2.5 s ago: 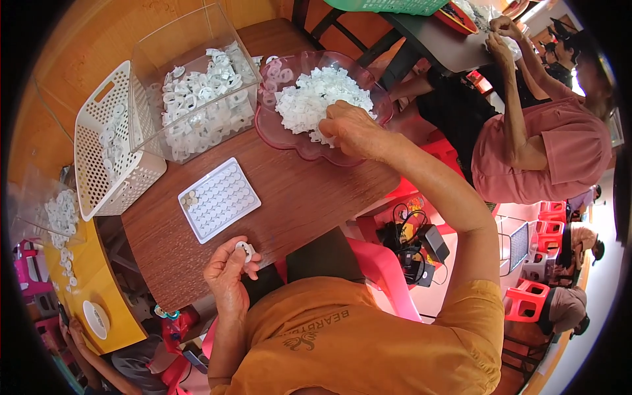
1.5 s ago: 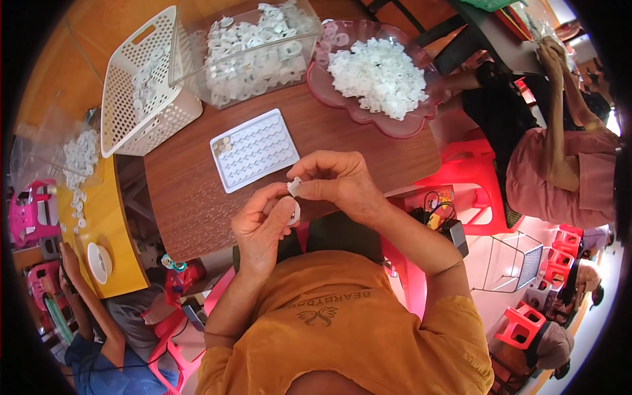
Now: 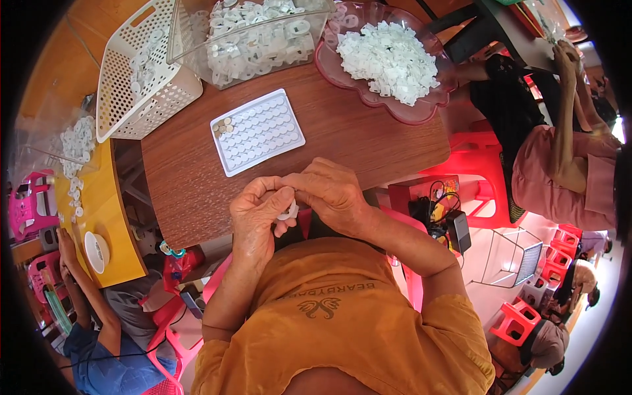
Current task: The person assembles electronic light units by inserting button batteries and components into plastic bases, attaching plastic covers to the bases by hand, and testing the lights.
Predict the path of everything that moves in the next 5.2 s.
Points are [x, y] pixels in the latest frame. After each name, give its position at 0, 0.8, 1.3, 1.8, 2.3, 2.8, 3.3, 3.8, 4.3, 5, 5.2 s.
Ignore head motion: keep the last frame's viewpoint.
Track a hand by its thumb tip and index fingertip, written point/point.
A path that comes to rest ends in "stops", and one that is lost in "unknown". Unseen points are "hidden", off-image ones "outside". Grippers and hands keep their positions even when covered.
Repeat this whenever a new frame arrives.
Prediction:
round white plastic light base: [288, 210] [288, 202] [284, 192] [277, 189] [282, 188] [280, 191] [279, 198] stops
small white plastic cover: hidden hidden [292, 175] [290, 178] [289, 182] [287, 181] [283, 200] stops
left hand: [287, 187]/[287, 186] [284, 183]/[283, 180] [278, 180]/[280, 175] [278, 185]/[279, 175] [286, 195]/[282, 172] [270, 199]/[277, 179] [268, 203]/[279, 183] stops
right hand: [297, 193]/[287, 179] [297, 183]/[289, 174] [302, 177]/[299, 174] [302, 179]/[302, 178] [300, 183]/[299, 183] [298, 181]/[296, 176] [294, 194]/[297, 189] [287, 189]/[283, 186] [289, 190]/[287, 188] stops

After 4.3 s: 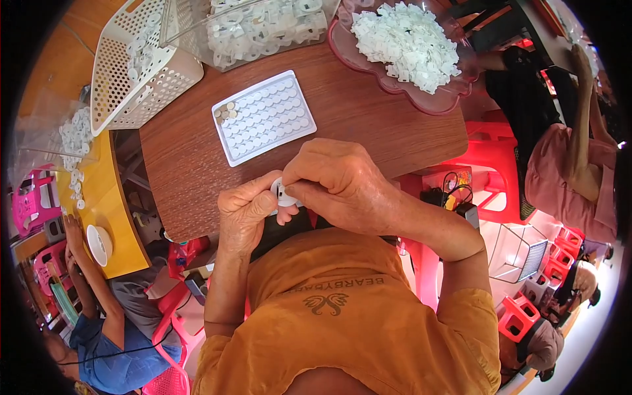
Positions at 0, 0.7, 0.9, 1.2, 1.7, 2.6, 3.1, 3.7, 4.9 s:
left hand: [269, 196]/[284, 173] [271, 197]/[284, 174] [271, 196]/[284, 175] [273, 197]/[286, 176] [276, 196]/[291, 176] [287, 189]/[291, 167] stops
right hand: [298, 184]/[296, 182] [296, 187]/[297, 185] [297, 187]/[298, 185] [298, 189]/[301, 187] [301, 188]/[304, 187] [304, 193]/[298, 180] [302, 184]/[304, 170] stops

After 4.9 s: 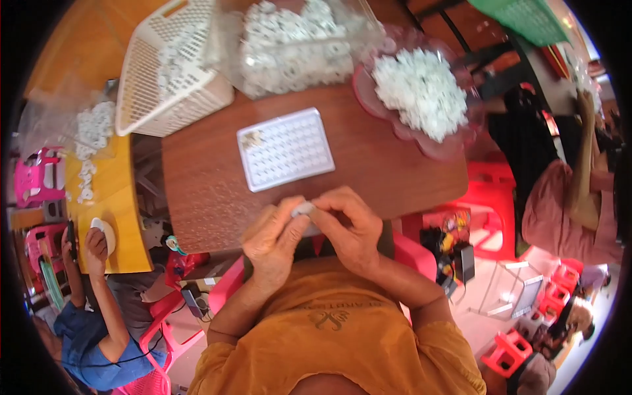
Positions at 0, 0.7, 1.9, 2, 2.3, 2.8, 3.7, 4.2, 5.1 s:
left hand: [307, 217]/[299, 199] [157, 131]/[197, 122] [409, 280]/[420, 222] [413, 284]/[429, 228] [414, 310]/[468, 298] [418, 304]/[457, 280] [410, 319]/[451, 329] [410, 324]/[446, 330] [417, 332]/[437, 314]
right hand: [319, 212]/[322, 207] [326, 217]/[325, 210] [423, 255]/[429, 239] [439, 255]/[447, 234] [453, 306]/[442, 295] [457, 292]/[440, 294] [440, 305]/[426, 305] [449, 301]/[437, 299] [454, 292]/[441, 293]

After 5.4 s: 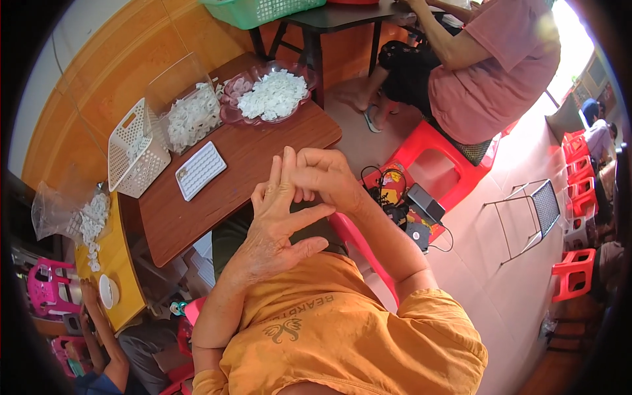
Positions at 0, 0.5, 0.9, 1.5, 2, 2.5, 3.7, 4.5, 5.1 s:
left hand: [321, 243]/[327, 213] [321, 240]/[322, 207] [345, 206]/[362, 174] unknown
right hand: [294, 171]/[294, 181] [293, 165]/[296, 181] [343, 133]/[341, 146] [358, 112]/[353, 126] [364, 118]/[353, 127] [363, 125]/[353, 135] [338, 116]/[338, 124] [338, 119]/[335, 132] [336, 128]/[332, 136]

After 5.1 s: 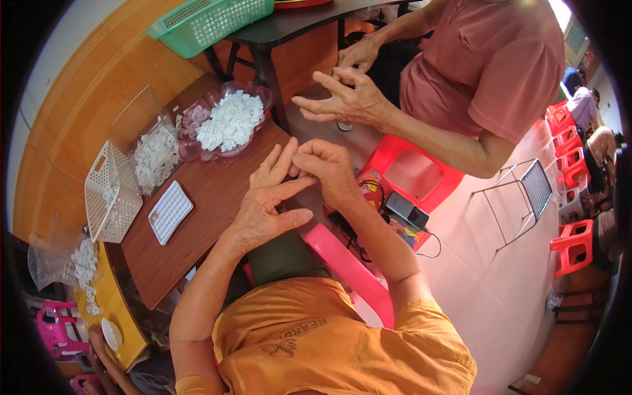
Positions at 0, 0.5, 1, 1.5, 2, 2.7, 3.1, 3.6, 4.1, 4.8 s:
round white plastic light base: hidden hidden hidden hidden [144, 127] [239, 170] [253, 179] [244, 170] [248, 162] [251, 171]
left hand: [310, 218]/[314, 182] [178, 187]/[173, 172] [149, 140]/[147, 143] [162, 154]/[160, 156] [142, 134]/[141, 135] [232, 172]/[235, 160] [210, 162]/[253, 162] [228, 166]/[241, 159] [233, 161]/[242, 152] [237, 171]/[246, 162]
right hand: [298, 156]/[295, 164] [293, 171]/[292, 181] [299, 180]/[299, 187] [293, 177]/[292, 184] [278, 172]/[275, 178] [250, 158]/[247, 162] [256, 164]/[260, 169] [253, 155]/[254, 155] [267, 153]/[267, 156] [262, 165]/[263, 165]

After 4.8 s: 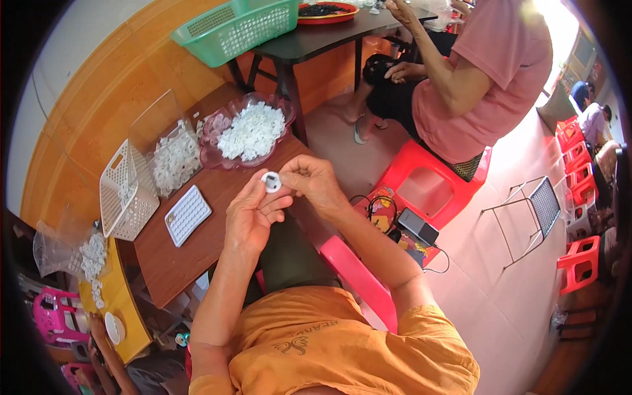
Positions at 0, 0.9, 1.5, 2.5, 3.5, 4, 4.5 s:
round white plastic light base: [272, 182] [271, 219] [275, 226] [269, 219] [244, 243] [232, 254] [224, 271]
left hand: [258, 181]/[267, 172] [262, 218]/[270, 210] [270, 227]/[276, 214] [263, 232]/[266, 210] [225, 263]/[217, 231] [216, 271]/[207, 244] [225, 279]/[219, 259]
right hand: [282, 176]/[283, 176] [277, 214]/[276, 211] stops

